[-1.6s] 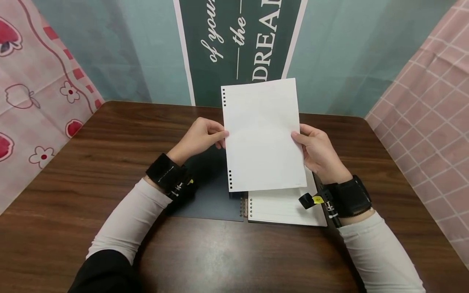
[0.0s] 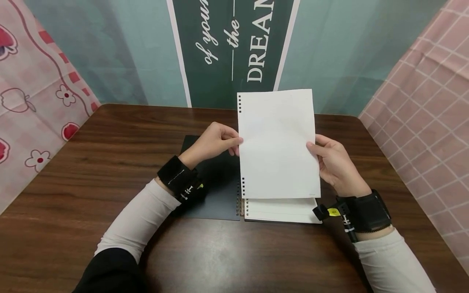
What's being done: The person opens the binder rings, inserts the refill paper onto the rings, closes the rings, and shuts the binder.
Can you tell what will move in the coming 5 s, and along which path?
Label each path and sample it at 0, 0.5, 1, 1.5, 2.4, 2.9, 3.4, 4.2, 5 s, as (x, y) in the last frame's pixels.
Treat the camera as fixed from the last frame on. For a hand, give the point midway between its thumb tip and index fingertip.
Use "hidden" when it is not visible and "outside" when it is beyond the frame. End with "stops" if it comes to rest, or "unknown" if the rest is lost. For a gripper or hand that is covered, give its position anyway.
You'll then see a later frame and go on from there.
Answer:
white punched refill sheet: (278, 145) (281, 149) (283, 155) (280, 162) (278, 168) stops
left hand: (247, 143) (249, 147) (252, 151) (250, 158) (249, 164) stops
right hand: (311, 138) (314, 142) (316, 148) (314, 155) (310, 161) (311, 159) (310, 161) (313, 166) (322, 146)

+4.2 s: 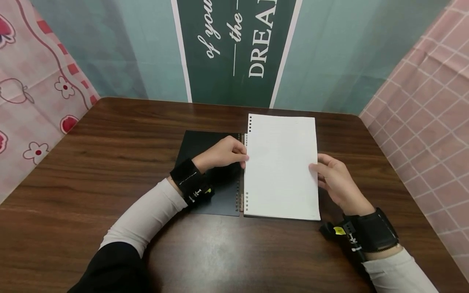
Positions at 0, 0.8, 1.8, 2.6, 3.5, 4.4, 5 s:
left hand: (252, 161) (255, 160) (254, 161) (254, 163) (253, 166) (251, 168) (257, 198)
right hand: (315, 160) (324, 141) (294, 166) (294, 175) stops

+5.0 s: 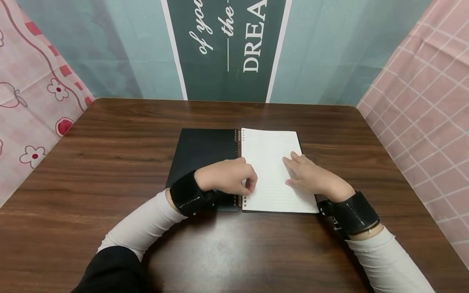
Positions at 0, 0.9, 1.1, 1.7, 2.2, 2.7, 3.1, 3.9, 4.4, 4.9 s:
left hand: (253, 194) (250, 207) (255, 204) (254, 159) (252, 130) (249, 132) (249, 134) (246, 138) (249, 138) (250, 138)

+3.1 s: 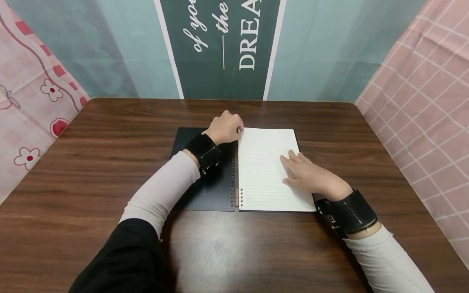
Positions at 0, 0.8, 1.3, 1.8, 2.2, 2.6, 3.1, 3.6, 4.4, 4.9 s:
left hand: (245, 133) (242, 137) (246, 137) (246, 137) (247, 138) (245, 139) (245, 140) (244, 139) (245, 138) (238, 126)

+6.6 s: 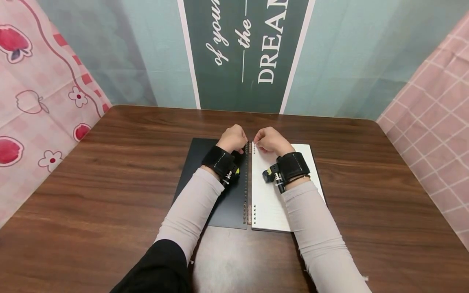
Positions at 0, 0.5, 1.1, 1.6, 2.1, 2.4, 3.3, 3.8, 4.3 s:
left hand: (250, 143) (249, 142) (251, 143) (252, 143) (252, 143) (251, 143) (250, 153) stops

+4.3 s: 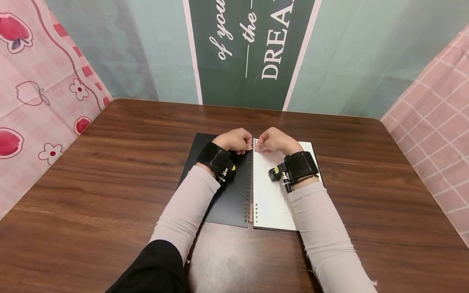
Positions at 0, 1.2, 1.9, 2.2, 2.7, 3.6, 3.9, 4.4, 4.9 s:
left hand: (254, 149) (254, 152) (259, 156) (255, 158) (249, 157) (245, 165) (244, 171) (241, 176) (236, 183)
right hand: (263, 150) (264, 149) (265, 151) (266, 153) (267, 156) (274, 165) (274, 170) (274, 176) (276, 182)

